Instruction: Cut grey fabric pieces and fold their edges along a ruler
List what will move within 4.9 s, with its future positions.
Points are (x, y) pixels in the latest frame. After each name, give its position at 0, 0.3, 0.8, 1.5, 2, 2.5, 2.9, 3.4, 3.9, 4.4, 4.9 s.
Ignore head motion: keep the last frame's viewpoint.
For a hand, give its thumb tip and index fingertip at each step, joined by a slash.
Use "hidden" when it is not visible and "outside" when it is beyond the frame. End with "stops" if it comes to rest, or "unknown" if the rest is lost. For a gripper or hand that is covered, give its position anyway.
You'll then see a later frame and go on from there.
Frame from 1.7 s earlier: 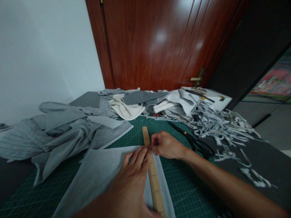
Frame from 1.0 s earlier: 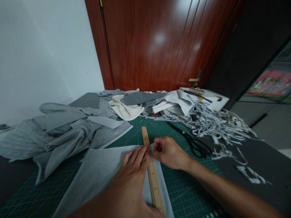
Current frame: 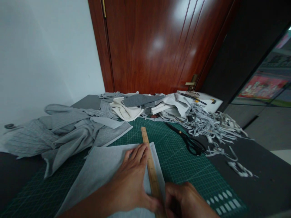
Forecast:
wooden ruler: (151, 168) (151, 168) (151, 168) (150, 167) (134, 169) (123, 164) (138, 176) (144, 166) (140, 173) (142, 171) (142, 170)
light grey rectangular fabric piece: (116, 179) (116, 180) (116, 180) (119, 181) (119, 180) (123, 185) (132, 184) (134, 177) (130, 173) stops
small pale blue tailor's chalk: (165, 183) (170, 197) (166, 175) (161, 150) (161, 169) (167, 197) (164, 162) (157, 140) (153, 138) hidden hidden
left hand: (161, 210)/(152, 148) (162, 216)/(153, 148) (161, 209)/(152, 149) (156, 200)/(155, 159) (134, 181)/(146, 173) (121, 183)/(143, 154) (128, 194)/(154, 184) (134, 169)/(152, 171) (135, 173)/(145, 179) (131, 157)/(137, 161) (129, 162)/(141, 158)
right hand: outside/(172, 217) (174, 206)/(173, 202) (170, 202)/(167, 202) (163, 151)/(161, 152) (164, 169)/(159, 172) (177, 200)/(168, 200) (167, 162)/(167, 164) (159, 141)/(158, 142) (154, 140)/(152, 140) (158, 141)/(154, 142) (140, 173)/(149, 170)

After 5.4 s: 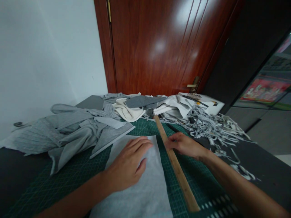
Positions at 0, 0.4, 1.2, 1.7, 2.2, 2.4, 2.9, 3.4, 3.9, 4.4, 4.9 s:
wooden ruler: (170, 153) (164, 152) (154, 159) (154, 158) (155, 159) (155, 160) (155, 160) (154, 161) stops
light grey rectangular fabric piece: (135, 173) (133, 168) (137, 164) stops
left hand: (145, 159)/(155, 147) (151, 165)/(154, 145) (151, 149)/(148, 134) (160, 166)/(158, 145) (162, 185)/(156, 143) (160, 182)/(155, 142) (161, 184)/(156, 141) (156, 182)/(154, 141) (158, 184)/(155, 141) stops
right hand: (164, 145)/(172, 150) (159, 144)/(169, 151) (152, 160)/(162, 166) (159, 167)/(155, 152) (161, 176)/(155, 154) (160, 176)/(155, 153) (164, 185)/(158, 160) (162, 196)/(156, 161) (161, 194)/(155, 161) (163, 200)/(156, 160) (162, 202)/(155, 156)

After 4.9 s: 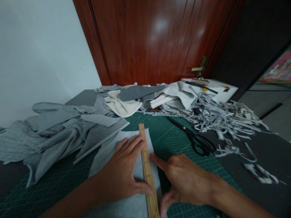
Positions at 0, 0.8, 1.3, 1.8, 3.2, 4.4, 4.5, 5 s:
small pale blue tailor's chalk: hidden hidden hidden hidden (152, 127) (146, 128) (146, 131) (146, 134)
right hand: outside/(151, 158) outside/(151, 159) outside/(151, 163) (166, 158)/(165, 165) (150, 128)/(150, 129) (149, 128)/(145, 128) (149, 130)/(146, 131) (148, 131)/(146, 132)

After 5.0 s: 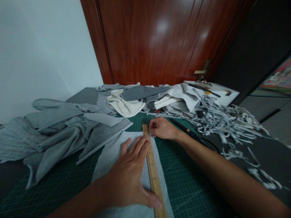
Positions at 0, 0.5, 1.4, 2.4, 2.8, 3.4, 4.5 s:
light grey rectangular fabric piece: (130, 172) (130, 173) (130, 174) (130, 177) (130, 177) stops
small pale blue tailor's chalk: (151, 134) (151, 136) (152, 143) (153, 143) (153, 144) (155, 146) (155, 162)
left hand: (159, 202)/(153, 141) (159, 203)/(152, 142) (160, 204)/(151, 143) (160, 204)/(153, 142) (159, 204)/(152, 143) (164, 215)/(153, 143) (160, 204)/(152, 144)
right hand: (153, 131)/(150, 133) (153, 132)/(150, 133) (154, 138)/(151, 140) (157, 141)/(152, 143) (156, 142)/(152, 144) (157, 142)/(155, 144) (161, 159)/(157, 163)

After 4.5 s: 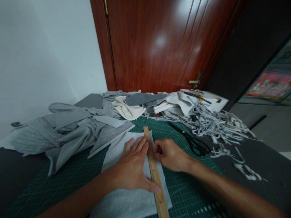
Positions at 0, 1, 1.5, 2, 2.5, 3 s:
small pale blue tailor's chalk: (155, 156) hidden hidden hidden (174, 179) (165, 137)
left hand: (158, 189)/(152, 142) (158, 187)/(152, 142) (160, 192)/(152, 141) (160, 193)/(153, 141) (159, 191)/(155, 145) (155, 166)/(149, 145)
right hand: (159, 154)/(156, 157) (167, 183)/(164, 187) outside (172, 202)/(169, 203) (177, 181)/(170, 185) (165, 138)/(162, 136)

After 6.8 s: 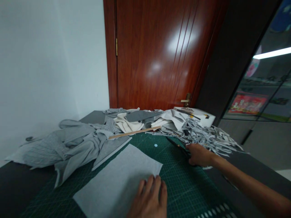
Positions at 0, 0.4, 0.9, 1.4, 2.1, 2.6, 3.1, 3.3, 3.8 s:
light grey rectangular fabric piece: (122, 180) (120, 179) (118, 186) (130, 171) (135, 140) (137, 145) (136, 118) (122, 107) (131, 146)
black tailor's scissors: (184, 150) (180, 152) (149, 153) (153, 128) (152, 120) (152, 122) (157, 110) (153, 111) (151, 134)
left hand: (161, 206)/(162, 180) (146, 180)/(151, 183) (134, 158)/(138, 160) (131, 163)/(137, 160) (136, 130)/(141, 131) (147, 153)/(149, 146) (129, 122)/(135, 119) (127, 112)/(136, 111) (135, 140)/(146, 148)
right hand: (192, 162)/(187, 156) (175, 157)/(178, 155) (145, 147)/(145, 159) (141, 135)/(148, 135) (141, 128)/(149, 130) (144, 128)/(151, 130) (147, 113)/(152, 116) (142, 115)/(147, 119) (143, 143)/(152, 139)

